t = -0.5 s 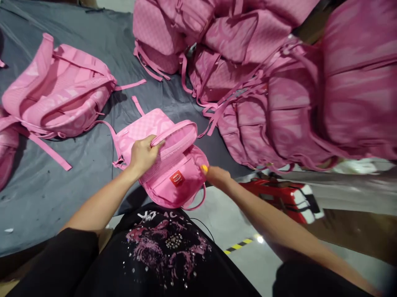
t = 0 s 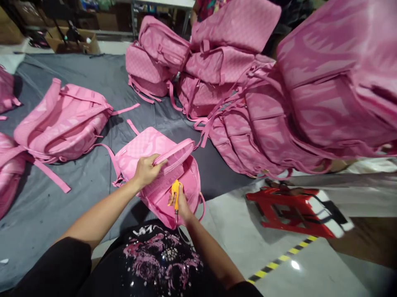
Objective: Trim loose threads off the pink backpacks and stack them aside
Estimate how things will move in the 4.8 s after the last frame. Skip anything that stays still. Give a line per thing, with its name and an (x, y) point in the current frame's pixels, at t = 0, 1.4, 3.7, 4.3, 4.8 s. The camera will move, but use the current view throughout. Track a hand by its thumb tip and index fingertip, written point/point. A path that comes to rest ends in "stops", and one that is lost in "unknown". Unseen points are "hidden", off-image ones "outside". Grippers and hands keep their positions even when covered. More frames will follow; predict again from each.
yellow air blow gun: hidden hidden hidden (137, 175) (123, 161)
pink patterned backpack: (160, 176) (159, 162) (204, 154) stops
pink patterned backpack: (63, 122) (63, 122) (87, 154) (107, 180) (101, 185)
left hand: (165, 160)/(163, 164) (165, 205)/(164, 204) (128, 184)/(124, 172) (98, 195)/(102, 194) (91, 201)/(105, 200)

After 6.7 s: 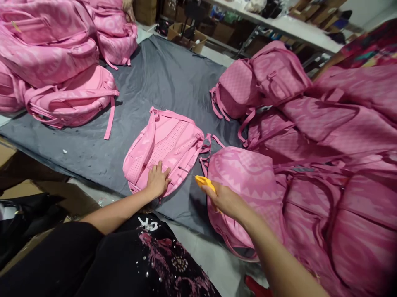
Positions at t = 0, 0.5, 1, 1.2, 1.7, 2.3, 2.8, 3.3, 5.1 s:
yellow air blow gun: (196, 186) (178, 214) (169, 201) (171, 203) (175, 215) (146, 213) (152, 215) (168, 203) hidden
pink patterned backpack: (164, 153) (164, 152) (167, 151) (166, 149) (167, 148) (165, 146) (168, 146) (179, 143) (171, 158)
left hand: (170, 178)/(171, 167) (136, 152)/(134, 154) (137, 150)/(145, 153) (135, 146)/(146, 152) (137, 145)/(151, 153) (143, 184)/(151, 168) (149, 182)/(165, 174) (174, 169)/(185, 154) (168, 138)/(158, 141)

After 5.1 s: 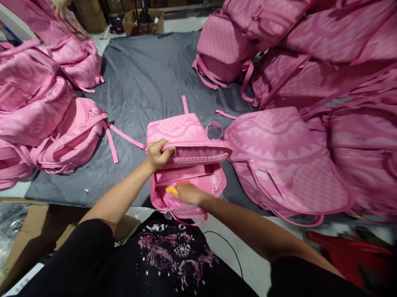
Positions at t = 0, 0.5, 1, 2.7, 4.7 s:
pink patterned backpack: (185, 165) (182, 167) (180, 164) (191, 150) (370, 159)
left hand: (172, 146)/(165, 153) (163, 150)/(156, 162) (169, 151)/(160, 162) (191, 189)/(186, 192) (296, 155)/(287, 150)

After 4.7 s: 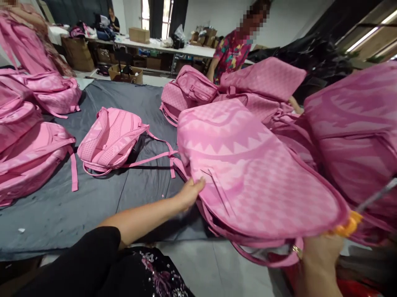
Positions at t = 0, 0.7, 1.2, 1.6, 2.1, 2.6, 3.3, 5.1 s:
yellow air blow gun: hidden hidden (147, 206) (145, 189) (142, 158) (119, 161) hidden (155, 219)
pink patterned backpack: (254, 177) (242, 166) stops
pink patterned backpack: (112, 139) (112, 139) (110, 147) (98, 180) (104, 183) (104, 181) (106, 169) (129, 170)
left hand: (208, 174)/(209, 171) (166, 168)/(155, 153) (129, 184)/(130, 176) (105, 197)/(105, 185) (89, 188)/(102, 194) (95, 190)/(106, 193) (131, 186)/(130, 173) (109, 182)/(115, 182)

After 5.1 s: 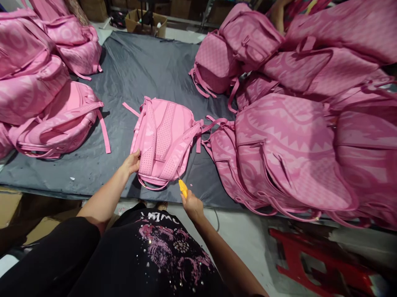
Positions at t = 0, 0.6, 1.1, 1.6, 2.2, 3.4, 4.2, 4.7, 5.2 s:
yellow air blow gun: (183, 188) (186, 188) (187, 187) (186, 187) (184, 174) (191, 182) (181, 199) (190, 200) (188, 210)
pink patterned backpack: (164, 140) (164, 139) (165, 136) (167, 138) (167, 139) (166, 138) (169, 141) (177, 127) (155, 138)
left hand: (141, 151)/(146, 151) (137, 148)/(145, 149) (159, 157)/(159, 160) (174, 153)/(177, 159) (135, 149)/(141, 152) (136, 151)/(147, 150) (168, 179)/(172, 164) (171, 156)/(171, 152) (167, 191)/(167, 177)
right hand: (184, 194)/(189, 195) (184, 194)/(192, 194) (186, 195)/(192, 191) (185, 190)/(191, 187) (183, 179)/(188, 175) (191, 187)/(194, 188) (179, 202)/(180, 210) (187, 206)/(186, 205) (188, 217)/(188, 215)

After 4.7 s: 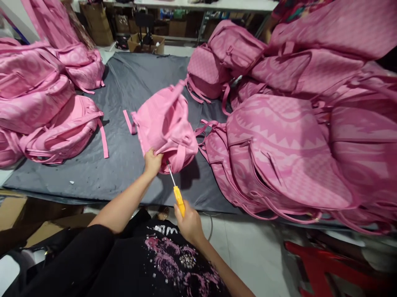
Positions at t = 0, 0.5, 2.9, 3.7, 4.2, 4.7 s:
yellow air blow gun: (179, 200) (181, 213) (175, 173) (171, 175) (163, 175) hidden
pink patterned backpack: (165, 130) (145, 140) (153, 149) (163, 147) (161, 149) (165, 153)
left hand: (161, 157)/(160, 153) (157, 191)/(157, 177) (150, 129)/(144, 140) (154, 120)/(146, 130) (155, 122)/(150, 131) (167, 196)/(166, 196)
right hand: (175, 205)/(176, 206) (181, 219)/(181, 217) (173, 169)/(169, 180) (164, 173)/(164, 180) (158, 177)/(163, 183) unknown

